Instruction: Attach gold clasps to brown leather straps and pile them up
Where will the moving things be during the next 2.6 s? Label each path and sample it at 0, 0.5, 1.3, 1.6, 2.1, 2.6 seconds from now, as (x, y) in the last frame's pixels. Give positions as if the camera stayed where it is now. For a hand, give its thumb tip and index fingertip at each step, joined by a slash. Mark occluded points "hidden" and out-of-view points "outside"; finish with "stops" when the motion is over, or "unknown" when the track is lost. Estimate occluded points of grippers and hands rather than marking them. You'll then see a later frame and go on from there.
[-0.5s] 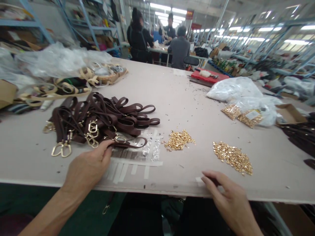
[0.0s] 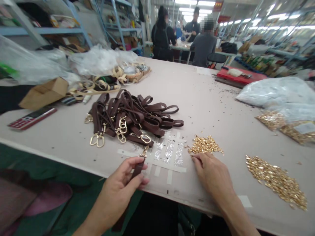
brown leather strap with gold clasp: (137, 170) (159, 177) (188, 178) (183, 196) (183, 184) (186, 194)
left hand: (144, 172)/(140, 160) (163, 180)/(165, 167) (195, 186)/(196, 177) (194, 179)/(194, 171) (190, 165)/(191, 161) (195, 173)/(194, 167)
right hand: (194, 158)/(193, 158) (200, 162)/(194, 164) (197, 182)/(194, 184) (194, 180)/(189, 177) (203, 182)/(199, 174) (198, 187)/(190, 182)

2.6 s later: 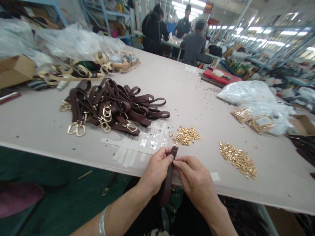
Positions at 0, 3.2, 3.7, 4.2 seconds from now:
brown leather strap with gold clasp: (169, 174) hidden (261, 226) hidden

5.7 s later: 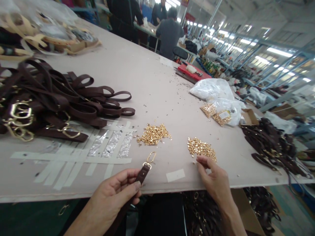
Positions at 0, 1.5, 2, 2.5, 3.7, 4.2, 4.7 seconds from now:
brown leather strap with gold clasp: (141, 176) (138, 187) hidden hidden hidden hidden hidden
brown leather strap with gold clasp: (54, 123) (54, 123) (54, 123) (54, 122) hidden hidden (121, 169)
left hand: (143, 182)/(144, 175) (138, 192)/(149, 184) (94, 168)/(109, 156) (55, 127)/(72, 120) unknown
right hand: (199, 163)/(197, 158) (149, 184)/(158, 174) unknown

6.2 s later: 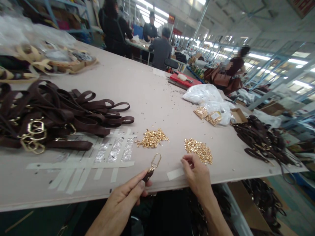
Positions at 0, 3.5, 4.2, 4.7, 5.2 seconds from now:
brown leather strap with gold clasp: (66, 145) (100, 159) (114, 174) (126, 188) (129, 190)
left hand: (145, 181)/(148, 173) (108, 165)/(116, 155) unknown
right hand: (183, 161)/(183, 160) (163, 154)/(160, 154) (156, 163)/(156, 163) (148, 186)/(148, 186) (142, 188)/(143, 188)

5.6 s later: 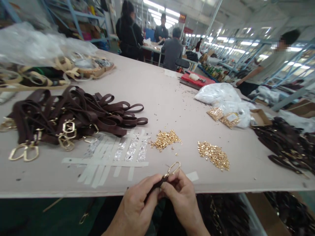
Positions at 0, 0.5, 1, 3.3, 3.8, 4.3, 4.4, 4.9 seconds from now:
brown leather strap with gold clasp: (158, 184) (157, 172) (161, 171) hidden hidden hidden hidden hidden
brown leather strap with gold clasp: (30, 128) (30, 128) (30, 128) (53, 141) (74, 144) (85, 152) (113, 173) (156, 196)
brown leather strap with gold clasp: (21, 127) (21, 127) (21, 127) (60, 152) (66, 153) stops
left hand: (160, 189)/(168, 177) (154, 175)/(157, 170) (165, 181)/(166, 173) (90, 156)/(92, 143) (89, 145)/(99, 142) (94, 156)/(107, 148) (116, 179)/(130, 161) (157, 200)/(168, 187)
right hand: (162, 184)/(170, 184) (211, 160)/(208, 158) (200, 163)/(201, 161) (176, 168)/(172, 164) unknown

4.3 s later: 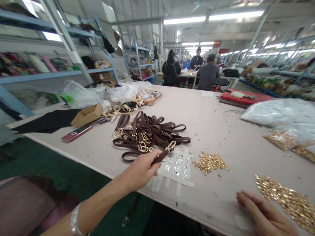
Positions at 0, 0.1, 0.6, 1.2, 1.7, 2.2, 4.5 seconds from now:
brown leather strap with gold clasp: (157, 158) (174, 180) (214, 220) (216, 223) (217, 215) hidden hidden
left hand: (159, 162)/(165, 158) (173, 187)/(182, 174) (212, 224)/(224, 216) (216, 229)/(228, 220) (218, 220)/(217, 207) unknown

